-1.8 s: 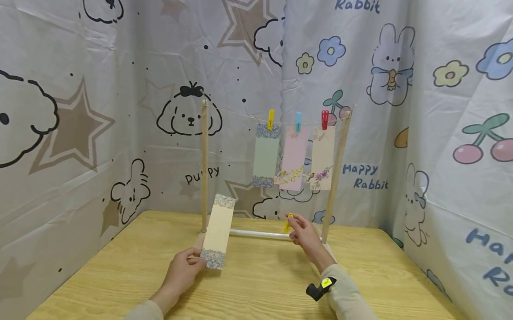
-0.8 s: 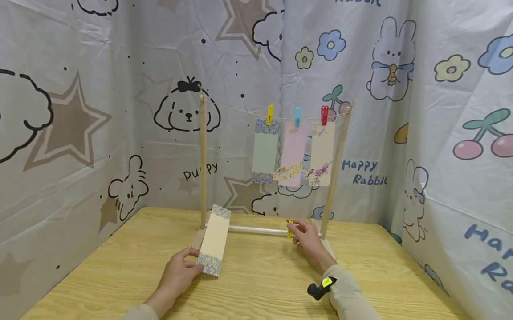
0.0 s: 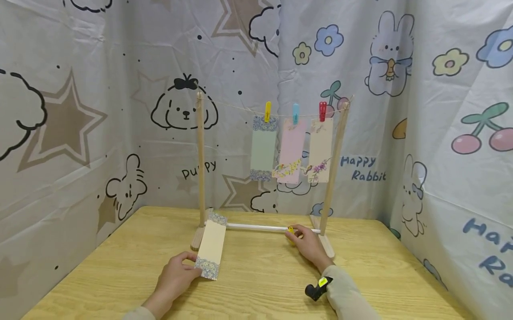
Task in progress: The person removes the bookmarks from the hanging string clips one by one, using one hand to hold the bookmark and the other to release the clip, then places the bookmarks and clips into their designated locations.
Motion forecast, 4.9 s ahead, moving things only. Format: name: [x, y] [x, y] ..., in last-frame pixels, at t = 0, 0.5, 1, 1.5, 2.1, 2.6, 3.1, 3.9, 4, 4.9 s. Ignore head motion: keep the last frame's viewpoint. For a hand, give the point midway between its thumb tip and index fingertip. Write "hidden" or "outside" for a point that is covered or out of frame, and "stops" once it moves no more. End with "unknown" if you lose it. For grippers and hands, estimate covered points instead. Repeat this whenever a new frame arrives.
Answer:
cream bookmark with blue floral ends: [212, 244] [212, 246] [212, 254] stops

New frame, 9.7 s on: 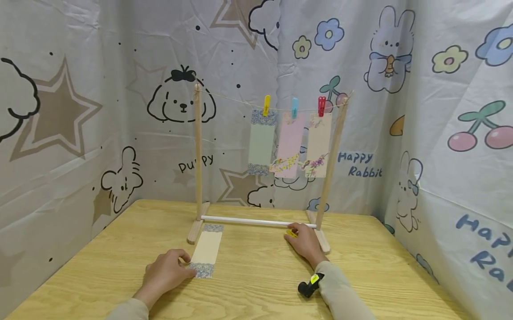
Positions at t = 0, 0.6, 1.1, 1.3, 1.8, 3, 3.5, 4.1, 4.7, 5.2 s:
left hand: [196, 263] [196, 265] [196, 265] [196, 265] [197, 265] [198, 254] [202, 250] [206, 244] [217, 237] [221, 228]
right hand: [285, 229] [285, 229] [285, 229] [285, 229] [285, 229] [290, 219] [293, 213] [295, 204] [295, 196] [296, 192]

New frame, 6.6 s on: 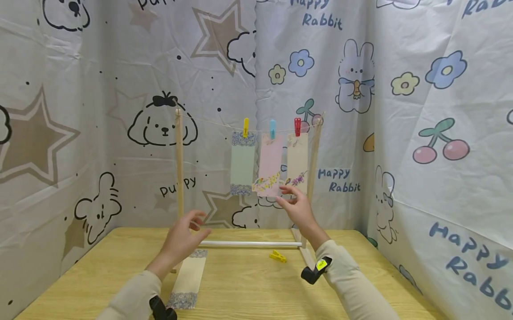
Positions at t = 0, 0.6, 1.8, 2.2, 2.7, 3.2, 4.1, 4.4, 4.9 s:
left hand: [210, 220] [213, 214] [221, 200] [224, 197] [228, 195] [233, 192] [236, 190] [236, 188] unknown
right hand: [277, 191] [276, 185] [277, 173] [277, 171] [275, 165] [273, 155] [272, 149] [269, 144] [265, 140]

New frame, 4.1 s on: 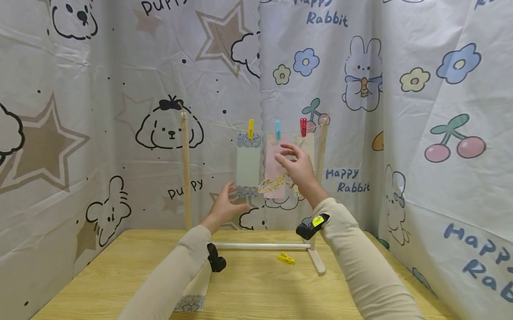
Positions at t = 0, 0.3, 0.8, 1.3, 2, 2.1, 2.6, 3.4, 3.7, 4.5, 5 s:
right hand: [277, 150] [274, 145] [270, 141] [271, 140] [268, 141] [267, 140] [261, 136] [256, 129] [255, 128] [251, 119] [250, 121]

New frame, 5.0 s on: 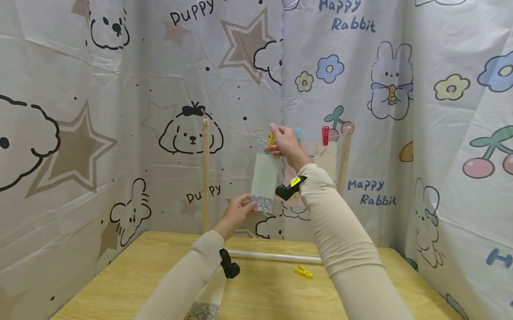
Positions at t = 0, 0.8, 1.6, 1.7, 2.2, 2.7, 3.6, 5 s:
yellow clothespin: [272, 138] [271, 139] [271, 139] [271, 139] [271, 139] [271, 138] [273, 135] [276, 124]
right hand: [271, 127] [271, 131] [271, 130] [271, 130] [270, 130] [271, 130] [274, 126] [279, 115]

